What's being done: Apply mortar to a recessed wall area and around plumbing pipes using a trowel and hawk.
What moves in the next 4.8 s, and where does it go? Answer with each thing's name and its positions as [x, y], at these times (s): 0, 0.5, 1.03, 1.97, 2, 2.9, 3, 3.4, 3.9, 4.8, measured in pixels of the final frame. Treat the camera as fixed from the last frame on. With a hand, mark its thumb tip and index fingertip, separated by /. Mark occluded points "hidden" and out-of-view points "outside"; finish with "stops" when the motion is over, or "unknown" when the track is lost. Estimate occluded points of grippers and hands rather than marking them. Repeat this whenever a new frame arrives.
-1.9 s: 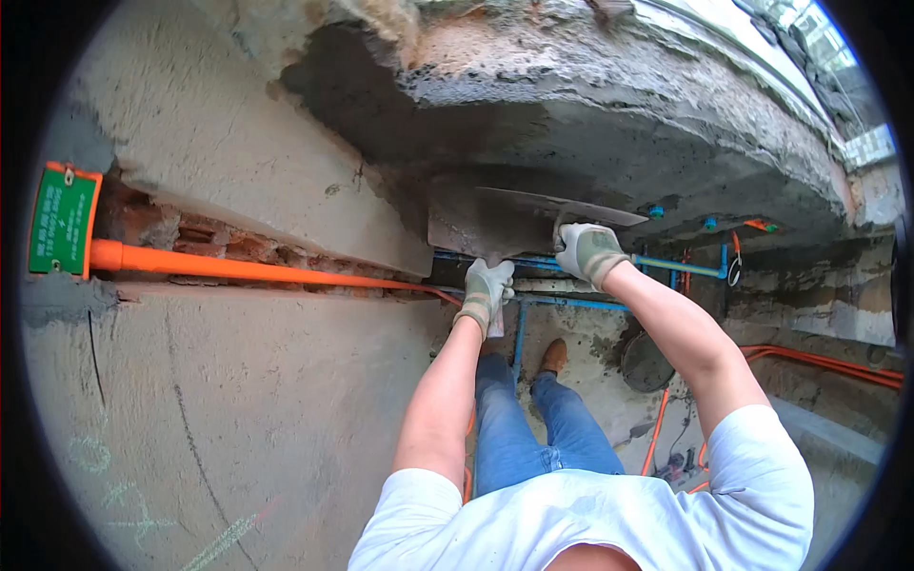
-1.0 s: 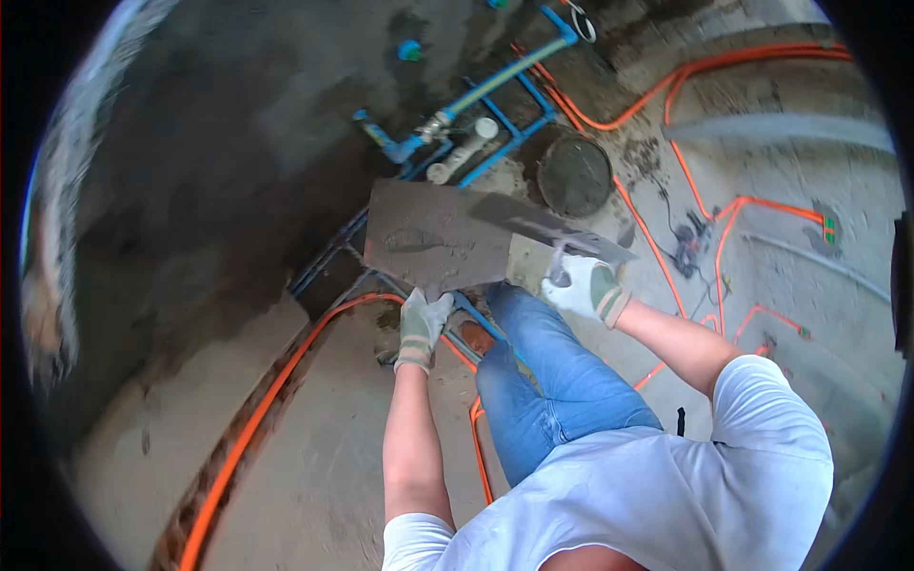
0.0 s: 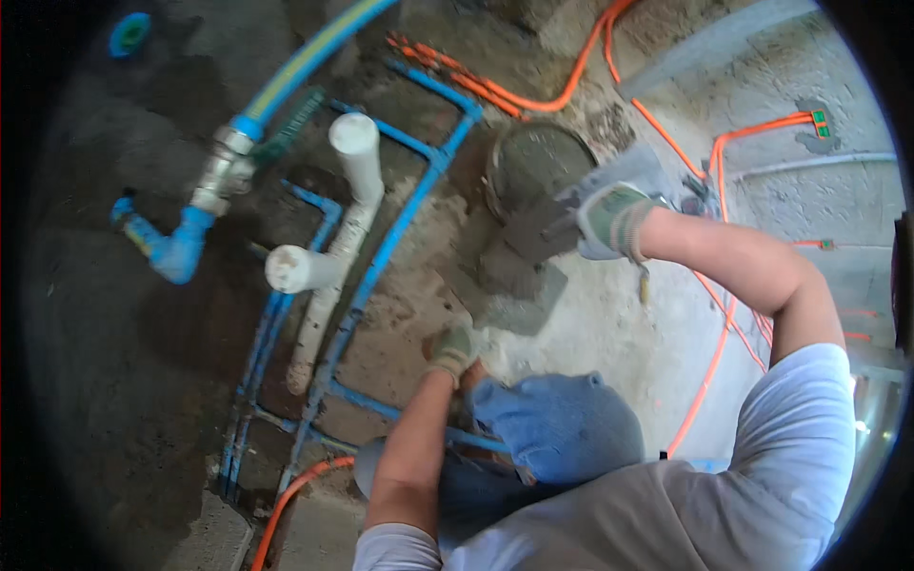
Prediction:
gray mortar hawk: [506, 283] [501, 276] [428, 303] hidden hidden hidden hidden hidden hidden hidden
steel plastering trowel: [583, 204] [587, 199] [609, 259] [111, 416] [103, 426] hidden hidden hidden hidden hidden
left hand: [488, 333]/[470, 325] [478, 328]/[462, 319] [441, 382]/[422, 382] outside outside [139, 545]/[145, 531] [137, 550]/[141, 530] [134, 545]/[137, 528] [128, 537]/[137, 530] outside/[180, 570]
right hand: [599, 235]/[606, 229] [580, 253]/[586, 247] [588, 330]/[615, 332] [149, 452]/[120, 428] [137, 461]/[109, 437] unknown

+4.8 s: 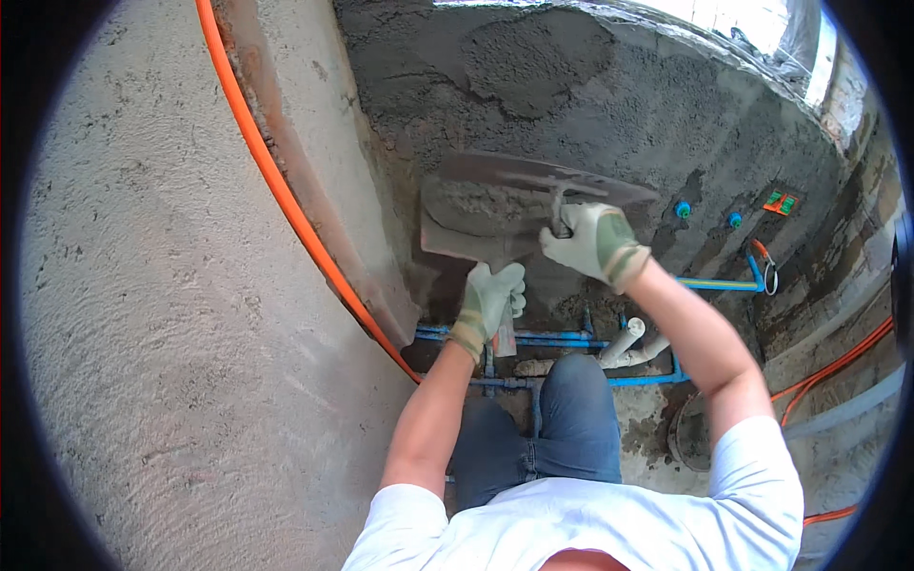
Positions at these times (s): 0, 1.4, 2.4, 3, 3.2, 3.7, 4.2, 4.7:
gray mortar hawk: [486, 218] [526, 218] [490, 265] [460, 246] [449, 238] [446, 233] stops
steel plastering trowel: [551, 181] [585, 77] [532, 219] [556, 216] [532, 191] [463, 113] [471, 118] [454, 80]
left hand: [522, 269]/[509, 273] [550, 268]/[541, 273] [535, 312]/[529, 315] [487, 299]/[480, 305] [471, 289]/[462, 294] [470, 280]/[457, 283] stops
right hand: [542, 233]/[564, 232] [580, 117]/[593, 126] [527, 257]/[544, 258] [549, 241]/[553, 221] [523, 215]/[526, 197] [454, 160]/[463, 158] [456, 146]/[470, 138] [442, 127]/[459, 122]

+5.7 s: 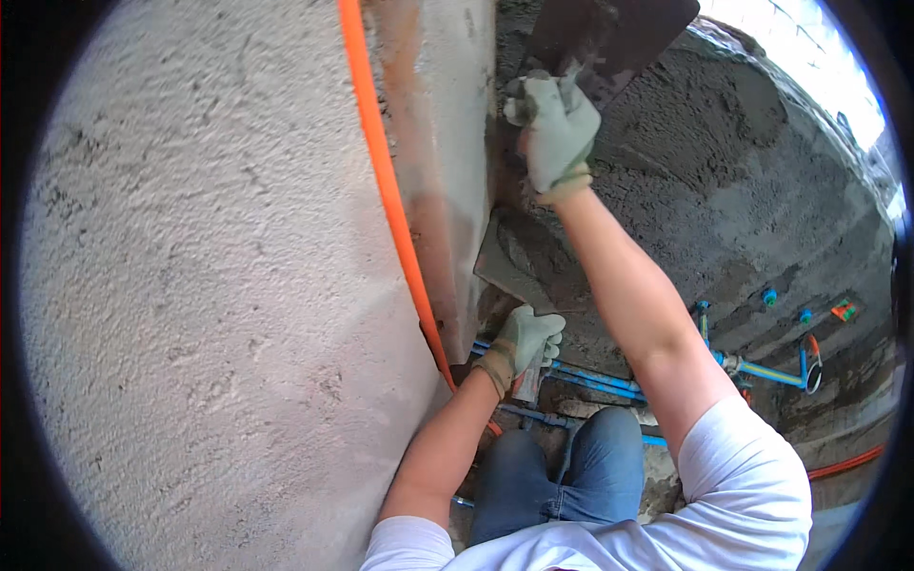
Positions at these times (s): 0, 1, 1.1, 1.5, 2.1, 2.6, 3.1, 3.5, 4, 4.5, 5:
gray mortar hawk: [524, 263] [529, 266] [534, 267] [521, 266] [526, 266] [511, 266] [486, 270] [492, 264] [575, 278] [495, 262] [569, 273]
steel plastering trowel: [593, 50] [640, 33] [585, 62] [615, 74] [698, 123] [610, 158] [657, 162] [672, 185] [612, 142] [671, 190] [603, 169]
left hand: [564, 322]/[552, 332] [558, 325]/[548, 330] [562, 325]/[550, 330] [558, 323]/[544, 328] [550, 326]/[539, 330] [537, 312]/[549, 329] [527, 348]/[516, 341] [526, 329]/[520, 329] [543, 327]/[536, 327] [527, 324]/[524, 325] [537, 322]/[540, 315]
right hand: [541, 79]/[528, 90] [559, 42]/[532, 40] [545, 77]/[524, 71] [556, 90]/[528, 85] [643, 111]/[619, 82] [574, 149]/[566, 132] [576, 153]/[595, 139] [579, 159]/[591, 154] [542, 156]/[546, 143] [582, 176]/[574, 164] [539, 179]/[529, 173]

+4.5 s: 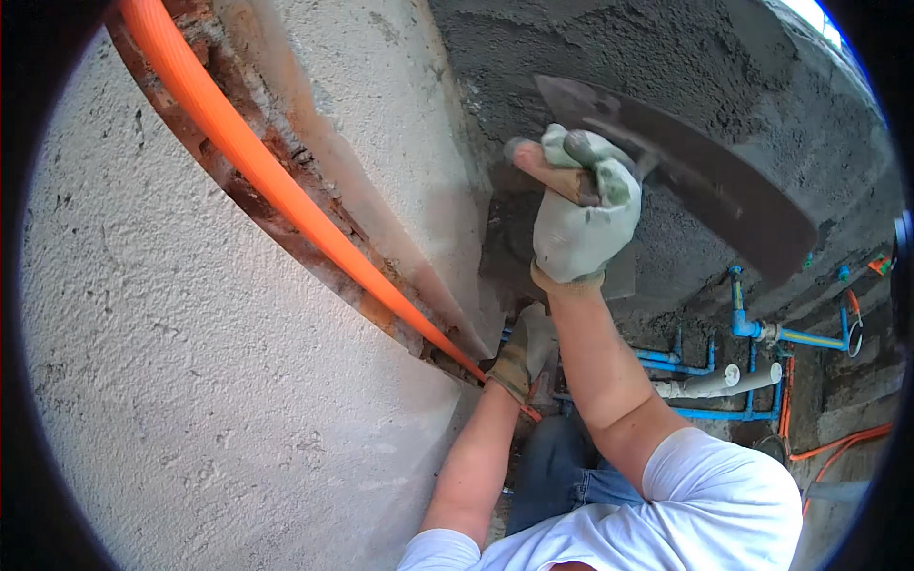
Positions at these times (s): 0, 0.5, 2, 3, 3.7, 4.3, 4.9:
gray mortar hawk: [514, 250] [591, 255] [573, 316] [588, 342] [580, 308] [581, 270] [570, 253]
steel plastering trowel: [683, 160] [605, 141] [654, 250] [617, 279] [638, 341] [660, 290] [587, 135]
left hand: [555, 312]/[553, 312] [563, 311]/[565, 302] [590, 379]/[582, 381] [607, 396]/[598, 395] [605, 379]/[599, 384] [593, 357]/[586, 359] [592, 316]/[579, 317]
right hand: [575, 158]/[563, 147] [534, 164]/[522, 160] [647, 298]/[646, 309] [622, 330]/[643, 314] [642, 389]/[660, 381] [643, 335]/[665, 325] [581, 178]/[600, 166]

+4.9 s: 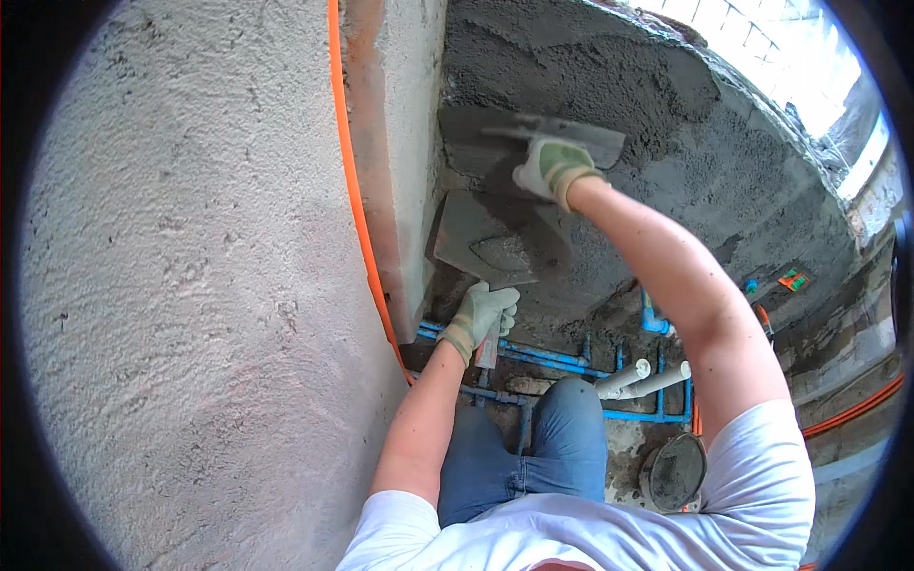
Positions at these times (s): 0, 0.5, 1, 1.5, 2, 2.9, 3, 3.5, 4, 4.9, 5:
gray mortar hawk: [500, 238] [495, 234] [464, 247] [490, 236] [491, 237] [499, 246] [515, 273] [549, 283] [546, 266] [566, 269] [565, 269]
steel plastering trowel: [533, 138] [581, 82] [514, 124] [542, 144] [562, 43] [563, 277] [564, 265] [604, 231] [645, 147] [667, 128] [682, 140]
left hand: [516, 295]/[503, 297] [506, 288]/[493, 291] [506, 293]/[495, 298] [506, 289]/[492, 290] [508, 291]/[490, 293] [519, 314]/[510, 318] [534, 336]/[525, 339] [538, 336]/[528, 338] [561, 318]/[549, 319] [576, 318]/[566, 319] [580, 318]/[571, 322]
right hand: [521, 171]/[538, 166] [569, 118]/[585, 111] [464, 160]/[464, 165] [530, 179]/[541, 177] [551, 85]/[564, 83] [552, 312]/[567, 304] [554, 305]/[569, 298] [589, 266]/[601, 260] [626, 196]/[637, 202] [640, 165]/[646, 171] [655, 175]/[665, 182]

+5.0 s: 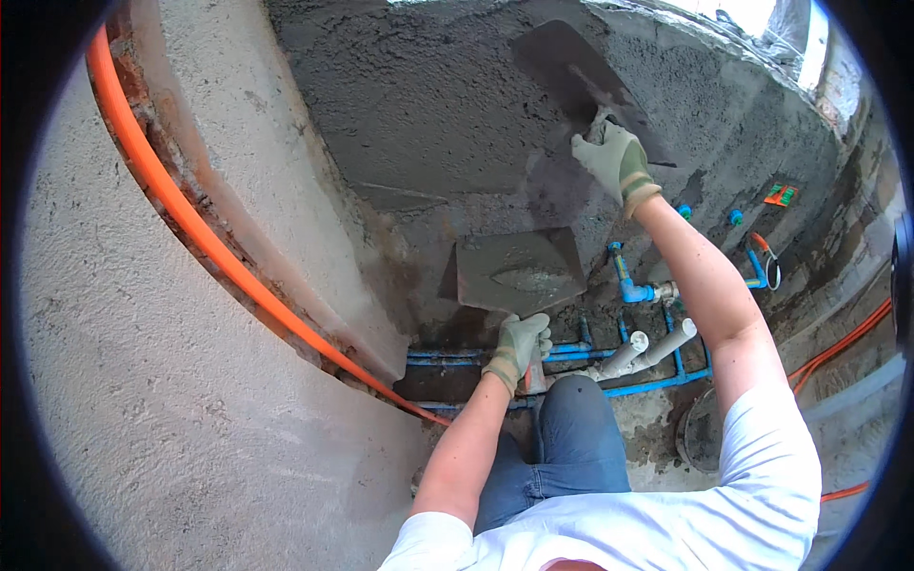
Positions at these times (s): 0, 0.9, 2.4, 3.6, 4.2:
gray mortar hawk: [518, 270] [513, 271] [466, 272] [462, 297] [455, 299]
steel plastering trowel: [593, 93] [482, 48] [545, 296] [470, 215] [475, 228]
left hand: [549, 316]/[541, 321] [540, 313]/[535, 319] [495, 340]/[491, 345] [488, 340]/[479, 343] [490, 338]/[481, 343]
right hand: [573, 142]/[591, 145] [455, 95]/[464, 107] [546, 336]/[556, 313] [474, 258]/[485, 249] [486, 253]/[491, 242]

